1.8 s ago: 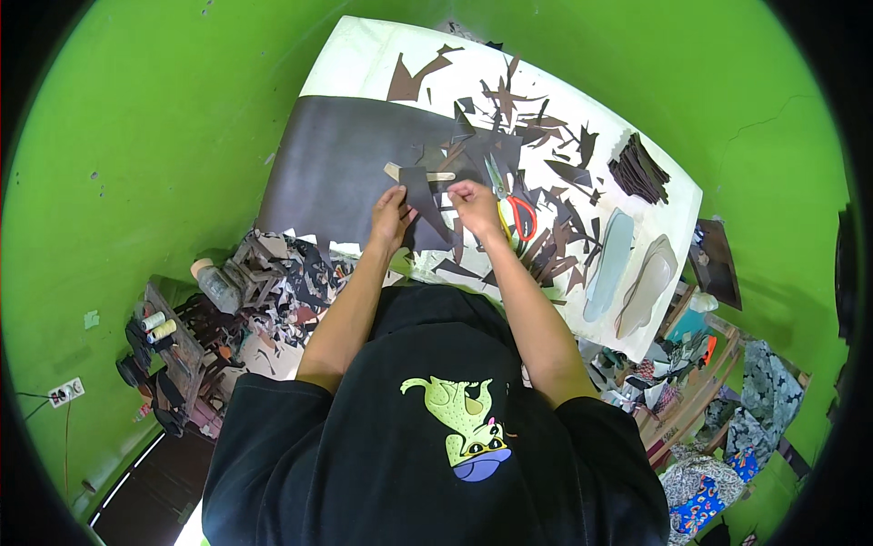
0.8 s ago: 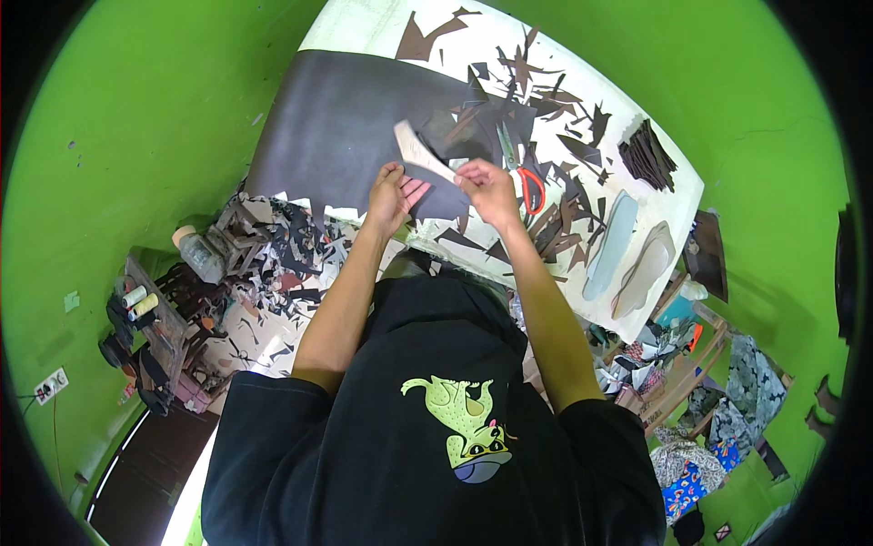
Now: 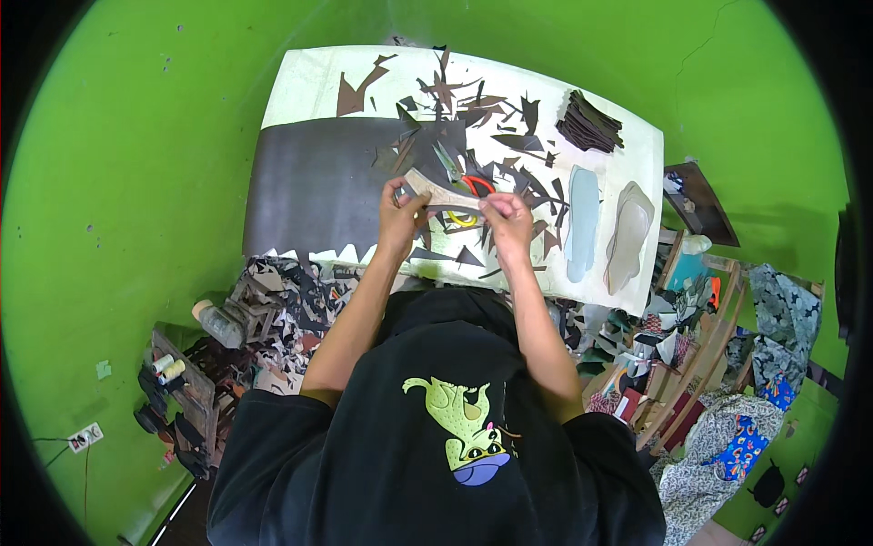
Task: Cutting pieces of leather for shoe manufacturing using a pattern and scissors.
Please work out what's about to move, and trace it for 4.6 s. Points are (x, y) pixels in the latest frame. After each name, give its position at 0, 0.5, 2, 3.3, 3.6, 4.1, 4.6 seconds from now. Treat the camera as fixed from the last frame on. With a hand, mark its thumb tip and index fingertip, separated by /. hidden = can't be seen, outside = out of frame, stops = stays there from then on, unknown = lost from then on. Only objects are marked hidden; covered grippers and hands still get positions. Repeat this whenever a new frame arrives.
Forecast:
beige shoe pattern template: (436, 195) (446, 195) (469, 162) (470, 167) (471, 167) (468, 170) (408, 138)
small dark leather piece: (436, 201) (450, 197) (472, 172) (474, 175) (474, 175) (472, 176) (418, 138)
left hand: (426, 191)/(409, 179) (438, 217)/(426, 188) (454, 175)/(465, 187) (460, 181)/(459, 166) (460, 183)/(459, 165) (462, 185)/(464, 173) (419, 150)/(414, 144)
right hand: (480, 205)/(486, 198) (470, 160)/(478, 152) (474, 145)/(473, 143) (477, 148)/(475, 147) (478, 148)/(475, 147) (469, 147)/(470, 143) (486, 211)/(499, 191)

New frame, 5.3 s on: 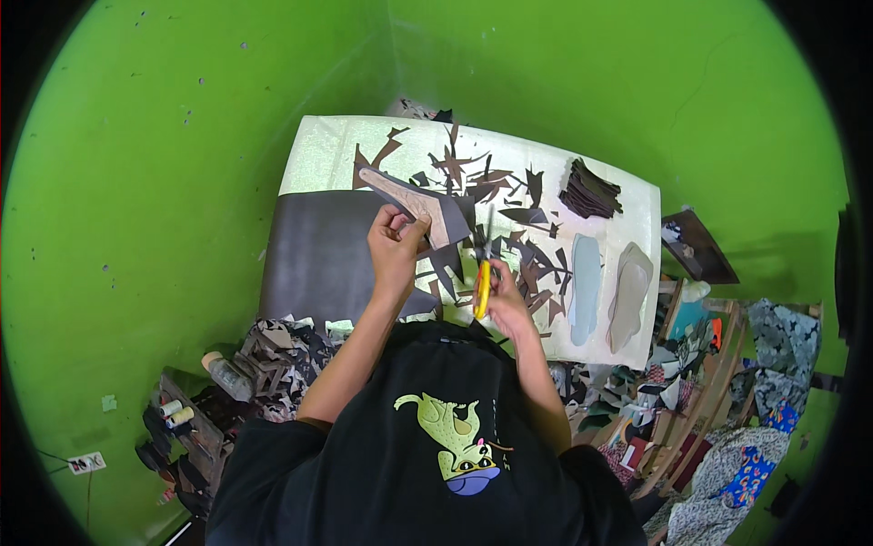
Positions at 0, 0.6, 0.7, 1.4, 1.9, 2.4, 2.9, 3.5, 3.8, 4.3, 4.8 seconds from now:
beige shoe pattern template: (413, 203) (448, 199) (446, 200) (443, 198) (441, 200) (455, 212) (459, 220) (479, 241) (481, 243) (463, 238) (460, 241)
small dark leather piece: (423, 202) (457, 197) (455, 198) (452, 195) (449, 197) (462, 209) (465, 216) (483, 236) (486, 237) (470, 233) (465, 235)
scissors with red and yellow handles: (484, 266) (491, 309) (494, 312) (496, 314) (494, 319) (501, 315) (506, 311) (527, 266) (528, 273) (510, 307) (495, 323)
left hand: (428, 217)/(415, 214) (461, 219)/(445, 211) (460, 220)/(445, 211) (458, 224)/(448, 208) (456, 225)/(449, 207) (472, 241)/(464, 220) (479, 250)/(468, 233) (488, 266)/(479, 245) (485, 250)/(487, 235) (448, 196)/(458, 210) (455, 197)/(437, 217)
right hand: (473, 295)/(482, 266) (493, 351)/(485, 304) (498, 354)/(486, 307) (499, 353)/(491, 317) (473, 344)/(496, 328) (489, 339)/(497, 318) (485, 335)/(506, 315) (496, 303)/(530, 272) (488, 303)/(528, 277) (492, 348)/(519, 286) (489, 376)/(493, 311)

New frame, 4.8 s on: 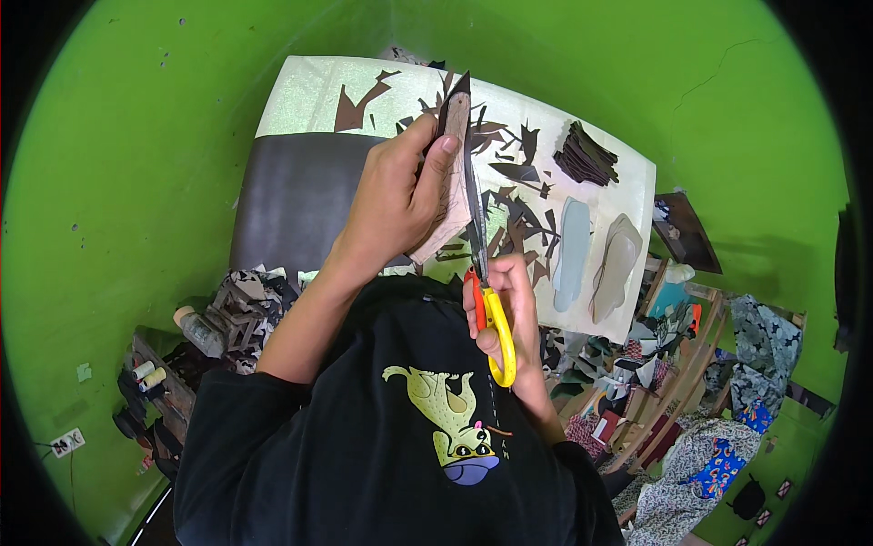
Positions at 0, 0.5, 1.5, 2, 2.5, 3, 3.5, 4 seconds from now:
beige shoe pattern template: (454, 188) (445, 190) (440, 204) (459, 220) (461, 229) (463, 239) (466, 251) (458, 236)
small dark leather piece: (461, 182) (452, 183) (446, 198) (464, 213) (465, 222) (466, 232) (467, 244) (455, 229)
scissors with red and yellow handles: (484, 283) (478, 279) (460, 282) (475, 280) (476, 279) (481, 273) (486, 265) (492, 237)
left hand: (452, 138)/(429, 159) (440, 136)/(415, 157) (432, 149)/(417, 178) (452, 166)/(444, 195) (450, 174)/(452, 205) (455, 186)/(466, 212) (463, 202)/(481, 212) (448, 182)/(460, 203)
right hand: (479, 344)/(482, 269) (480, 336)/(474, 271) (434, 320)/(468, 290) (449, 309)/(475, 283) (453, 304)/(472, 285) (451, 298)/(475, 268) (472, 297)/(480, 265) (451, 279)/(500, 237)

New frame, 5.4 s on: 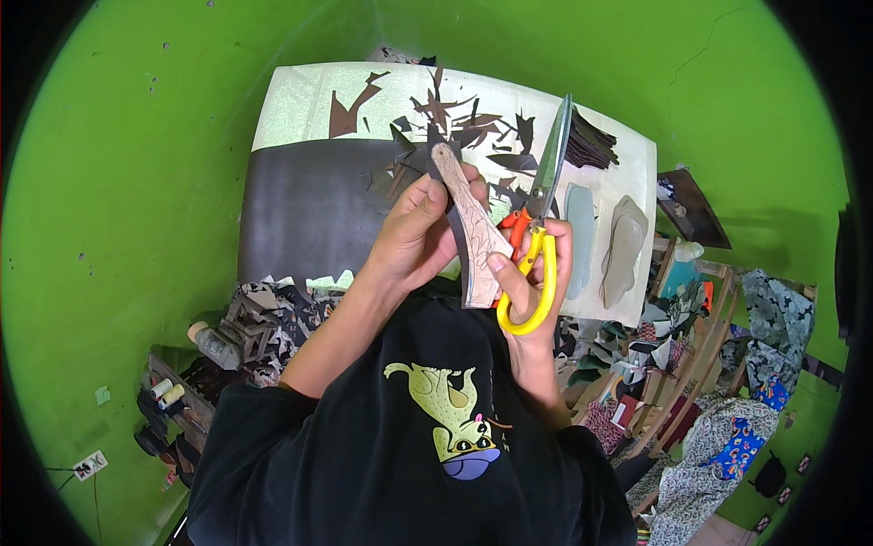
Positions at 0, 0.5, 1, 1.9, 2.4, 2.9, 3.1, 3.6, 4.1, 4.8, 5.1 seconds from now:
beige shoe pattern template: (473, 229) (468, 228) (443, 246) (448, 265) (449, 265) (436, 271) (433, 275) (426, 277) (419, 279) (420, 278) (427, 288)
small dark leather piece: (462, 229) (460, 226) (443, 241) (449, 258) (449, 259) (438, 264) (436, 270) (428, 272) (423, 274) (424, 274) (431, 284)
scissors with red and yellow handles: (535, 224) (515, 240) (504, 263) (505, 266) (505, 264) (518, 276) (524, 283) (528, 287) (536, 291) (542, 250) (534, 234)
left hand: (429, 183)/(469, 168) (454, 169)/(475, 163) (465, 193)/(474, 186) (478, 219)/(479, 213) (475, 217)/(475, 211) (477, 222)/(475, 222) (483, 233)/(478, 233) (484, 234)/(476, 237) (473, 249)/(471, 246) (476, 259)/(473, 254) (481, 272)/(475, 262)
right hand: (491, 259)/(539, 222) (474, 262)/(528, 233) (477, 308)/(518, 249) (490, 311)/(512, 254) (493, 303)/(510, 258) (504, 320)/(524, 266) (535, 350)/(529, 269) (508, 333)/(537, 277) (533, 361)/(541, 277) (503, 308)/(523, 247) (489, 261)/(513, 220)

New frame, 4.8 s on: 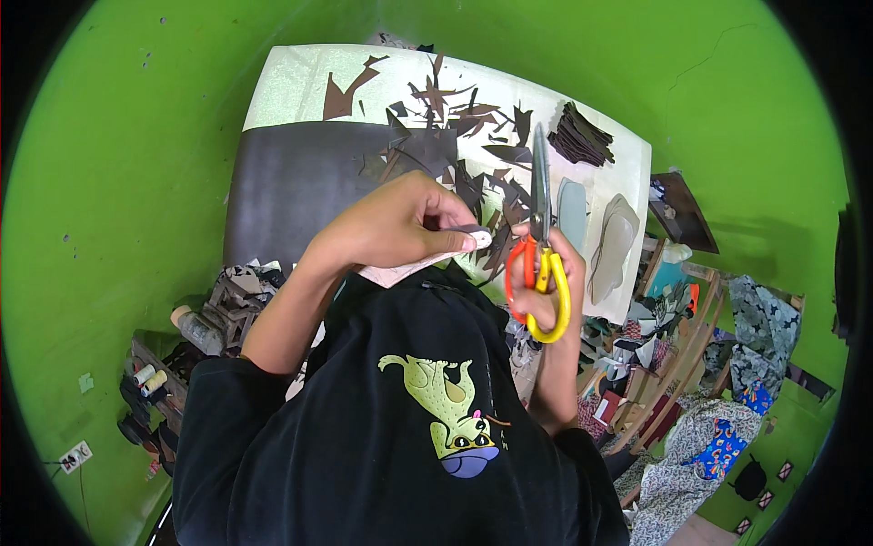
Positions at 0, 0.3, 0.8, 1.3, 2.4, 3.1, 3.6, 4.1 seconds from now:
beige shoe pattern template: (415, 266) (421, 277) (456, 196) (482, 178) (501, 168) (461, 124) (450, 119) (447, 112)
small dark leather piece: (419, 262) (425, 272) (464, 188) (493, 177) (512, 169) (474, 124) (462, 117) (459, 111)
scissors with red and yellow handles: (540, 243) (533, 227) (570, 217) (532, 246) (545, 246) (504, 274) (496, 262) (501, 269)
left hand: (474, 248)/(470, 243) (478, 262)/(471, 252) (427, 198)/(432, 176) (470, 156)/(461, 123) (493, 240)/(489, 161) (477, 193)/(447, 111) (485, 184)/(436, 115) (473, 172)/(429, 105)
right hand: (499, 300)/(521, 239) (486, 252)/(511, 211) (524, 236)/(550, 204) (484, 264)/(511, 228) (497, 258)/(523, 227) (475, 332)/(487, 256) (494, 300)/(478, 243) (482, 292)/(483, 253)

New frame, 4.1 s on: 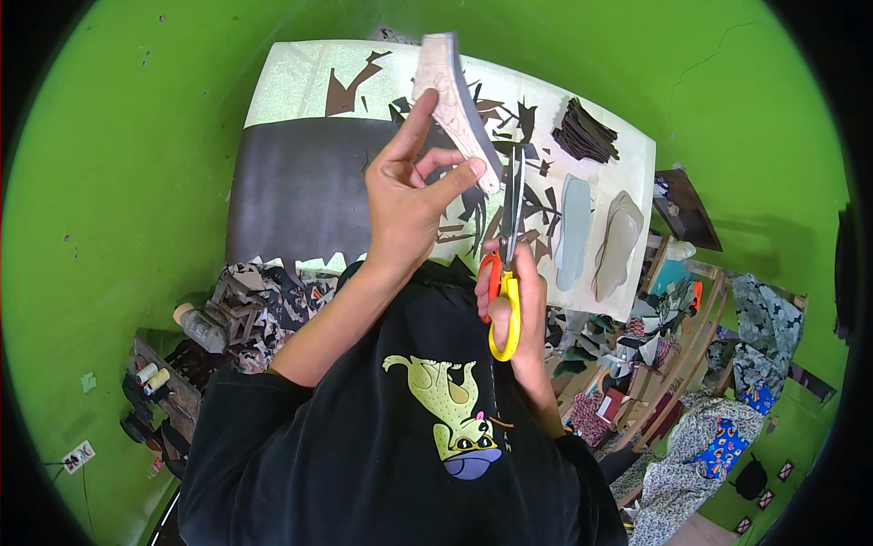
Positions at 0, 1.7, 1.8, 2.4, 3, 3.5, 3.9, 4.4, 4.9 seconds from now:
beige shoe pattern template: (450, 108) (488, 152) (486, 149) (488, 156) (488, 161) (484, 163) (483, 163) (493, 173) (498, 184)
small dark leather piece: (462, 106) (499, 154) (497, 151) (498, 156) (498, 162) (494, 164) (494, 164) (502, 173) (507, 181)
scissors with red and yellow handles: (506, 266) (494, 269) (493, 266) (493, 264) (492, 259) (489, 251) (490, 248) (497, 249) (502, 235)
left hand: (477, 168)/(432, 100) (486, 225)/(475, 141) (486, 223)/(475, 139) (493, 231)/(476, 145) (489, 232)/(474, 149) (482, 228)/(472, 150) (482, 219)/(474, 148) (498, 241)/(481, 164) (500, 255)/(489, 172)
right hand: (487, 290)/(487, 250) (498, 298)/(475, 260) (493, 297)/(475, 262) (491, 287)/(474, 260) (471, 270)/(474, 254) (461, 269)/(476, 243) (448, 263)/(478, 239) (471, 244)/(458, 231) (464, 236)/(479, 220)

